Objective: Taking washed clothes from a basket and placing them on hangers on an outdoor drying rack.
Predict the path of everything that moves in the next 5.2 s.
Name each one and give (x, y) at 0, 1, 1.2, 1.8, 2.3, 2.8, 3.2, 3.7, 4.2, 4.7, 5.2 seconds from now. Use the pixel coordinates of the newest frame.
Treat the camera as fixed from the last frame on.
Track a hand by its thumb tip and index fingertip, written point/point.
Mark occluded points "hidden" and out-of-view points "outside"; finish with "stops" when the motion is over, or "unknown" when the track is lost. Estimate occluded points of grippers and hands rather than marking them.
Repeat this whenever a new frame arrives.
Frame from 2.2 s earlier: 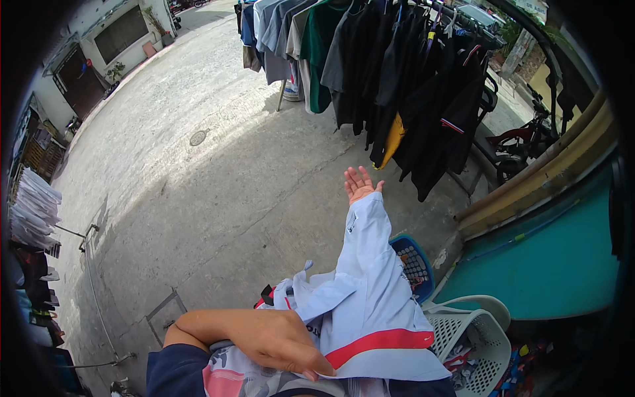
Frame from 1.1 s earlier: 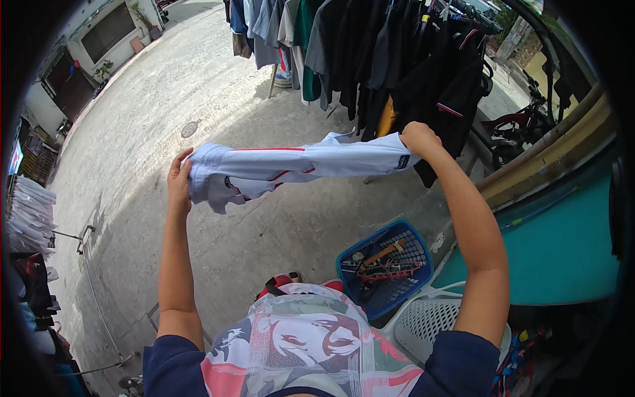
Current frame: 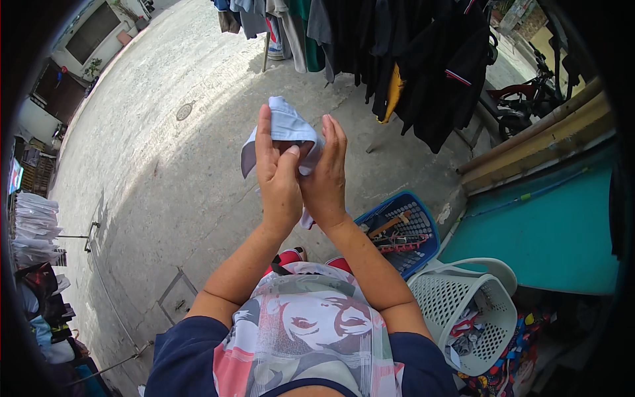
light blue shirt with red collar trim: (286, 134) (334, 198) (311, 196) (244, 200) (290, 226) (315, 233) (298, 211) (298, 215) (298, 218) (297, 207) (303, 208)
black hanger with metal hook: (371, 251) (371, 251) (371, 251) (370, 236) (366, 244) (366, 248) (375, 244) (379, 234) (381, 236) (390, 221) (392, 215)
left hand: (294, 144)/(269, 106) (204, 168)/(202, 170) (161, 153)/(157, 147) (171, 191)/(167, 190) (244, 209)/(237, 210) (286, 227)/(278, 227) (259, 185)/(237, 185) unknown
right hand: (291, 156)/(327, 113) (312, 164)/(311, 163) (373, 201)/(372, 200) (356, 257)/(359, 257) (357, 268)/(359, 269) (355, 275)/(357, 271) (360, 269)/(360, 267) (364, 264)/(365, 264) (362, 265)/(366, 264) (364, 255)/(369, 254) (384, 260)/(390, 263)

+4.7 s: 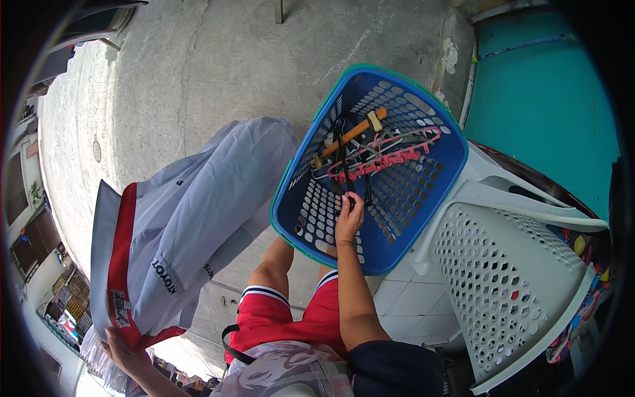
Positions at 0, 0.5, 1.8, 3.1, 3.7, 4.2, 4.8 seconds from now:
light blue shirt with red collar trim: (189, 223) (204, 205) (191, 213) (173, 244) (120, 278) (90, 343) (111, 366)
black hanger with metal hook: (344, 161) (336, 154) (336, 154) (339, 143) outside outside outside
pink clip hanger: (385, 159) (385, 159) (398, 194) (380, 191) stops
wooden clip hanger: (349, 136) (349, 136) (349, 136) (349, 136) (372, 205) (383, 225) (378, 260)
left hand: (104, 328)/(99, 319) (116, 313)/(105, 303) (98, 321)/(89, 311) (71, 350)/(66, 344) unknown
right hand: (345, 197)/(351, 191) (385, 174)/(397, 173) (416, 133)/(415, 135) (334, 183)/(334, 184) (385, 326)/(392, 315) (398, 314)/(419, 307) (380, 320)/(390, 316)

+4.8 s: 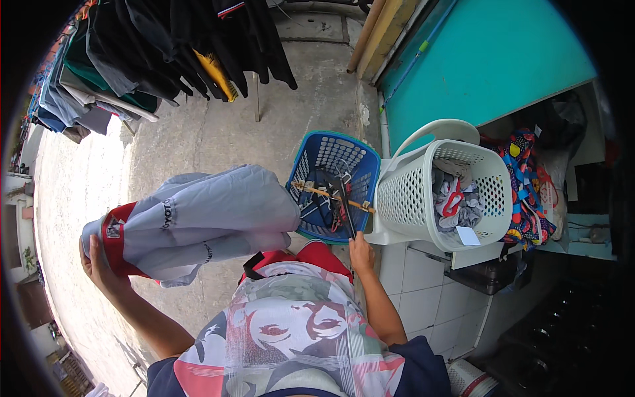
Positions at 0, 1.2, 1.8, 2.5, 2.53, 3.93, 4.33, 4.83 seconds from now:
light blue shirt with red collar trim: (193, 223) (171, 219) (167, 215) (218, 196) (218, 195) (187, 233) (154, 213) (137, 252)
black hanger with metal hook: (345, 203) (316, 130) (274, 162) (292, 108) (293, 105) (163, 196) (134, 165) (122, 213)
wooden clip hanger: (332, 197) (302, 201) (302, 201) (302, 201) (302, 201) (302, 201) (302, 201) hidden
left hand: (89, 238)/(91, 227) (111, 197)/(120, 189) (122, 192)/(131, 177) (228, 136)/(221, 116) (223, 137)/(213, 112) (117, 260)/(102, 258) (105, 237)/(92, 241) (105, 270)/(91, 269)
right hand: (354, 244)/(361, 243) (330, 193)/(322, 186) (248, 167)/(254, 162) (210, 134)/(206, 126) (211, 130)/(207, 124) (243, 136)/(243, 135) (219, 170)/(216, 158) (159, 191)/(141, 176)

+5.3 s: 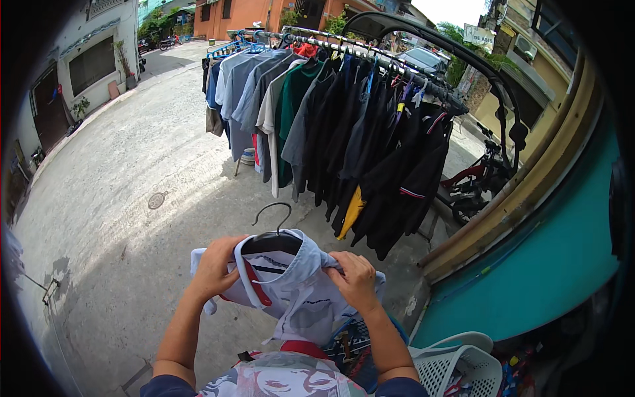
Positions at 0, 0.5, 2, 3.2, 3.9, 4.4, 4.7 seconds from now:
light blue shirt with red collar trim: (298, 288) (339, 228) (383, 184) (377, 177) (375, 173) (376, 172) (370, 177)
black hanger with metal hook: (270, 246) (331, 185) (396, 152) (384, 157) (384, 152) (391, 145) (391, 145)
left hand: (243, 266)/(247, 239) (295, 195)/(298, 180) (390, 121)/(402, 110) (366, 164)/(362, 156) (360, 157)/(360, 153) (370, 141)/(374, 137) (360, 146)/(363, 144)
right hand: (329, 268)/(332, 256) (366, 215)/(371, 206) (414, 179)/(422, 180) (405, 180)/(409, 182) (394, 162)/(407, 160) (418, 167)/(414, 170) (404, 185)/(405, 183)

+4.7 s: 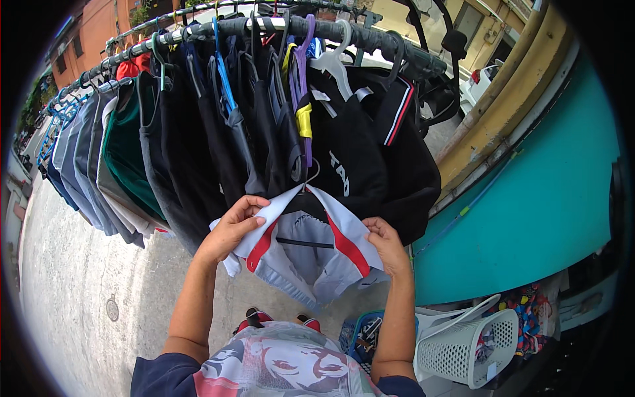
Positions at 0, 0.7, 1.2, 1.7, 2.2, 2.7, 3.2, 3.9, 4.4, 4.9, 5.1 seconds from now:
light blue shirt with red collar trim: (308, 258) (301, 230) (311, 245) (313, 253) (308, 257) (306, 258) (315, 261) stops
left hand: (265, 220)/(267, 203) (258, 246)/(273, 237) (306, 236)/(307, 233) (316, 245)/(321, 240) (312, 237)/(312, 232) (313, 228)/(315, 225) (319, 239)/(323, 225) (318, 233)/(323, 227) (316, 240)/(318, 231) (316, 240)/(320, 210) (316, 237)/(313, 198)
right hand: (362, 233)/(360, 223) (341, 259)/(335, 254) (328, 267)/(326, 266) (329, 250)/(333, 242) (326, 245)/(330, 237) (324, 238)/(326, 232) (328, 233)/(333, 228) (327, 239)/(332, 233) (326, 235)/(331, 232) (332, 236)/(333, 231) (332, 234)/(333, 230)

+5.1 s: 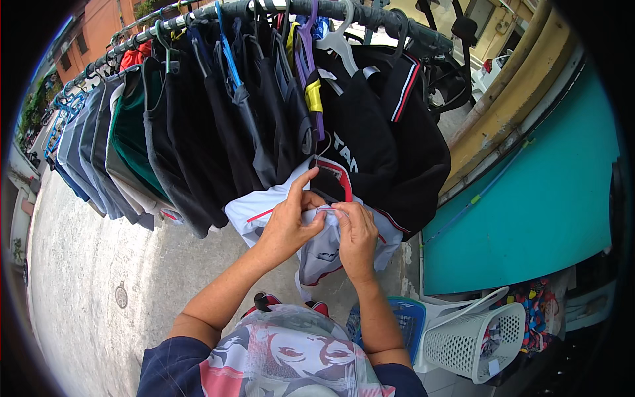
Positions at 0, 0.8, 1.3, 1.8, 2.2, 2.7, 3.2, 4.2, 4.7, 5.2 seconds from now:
light blue shirt with red collar trim: (319, 243) (321, 236) (321, 241) (317, 242) (316, 244) (315, 242) (311, 230) (307, 226) (304, 212) (283, 250)
black hanger with metal hook: (327, 182) (327, 182) (327, 182) (327, 182) (327, 182) (327, 182) (327, 182) (328, 178) (385, 167) (324, 253)
left hand: (321, 215)/(319, 175) (325, 214)/(324, 193) (325, 222)/(320, 191) (315, 223)/(319, 209) (315, 226)/(317, 208) (315, 229)/(316, 215) (273, 197)/(268, 176) (272, 202)/(260, 194) (303, 170)/(286, 154) (229, 236)/(225, 218)
right hand: (338, 212)/(339, 207) (337, 214)/(338, 207) (334, 217)/(334, 209) (333, 223)/(334, 215) (336, 229)/(340, 220) (322, 237)/(330, 234) (359, 213)/(365, 202) (357, 222)/(356, 214) (371, 212)/(383, 192) (378, 286)/(353, 252)

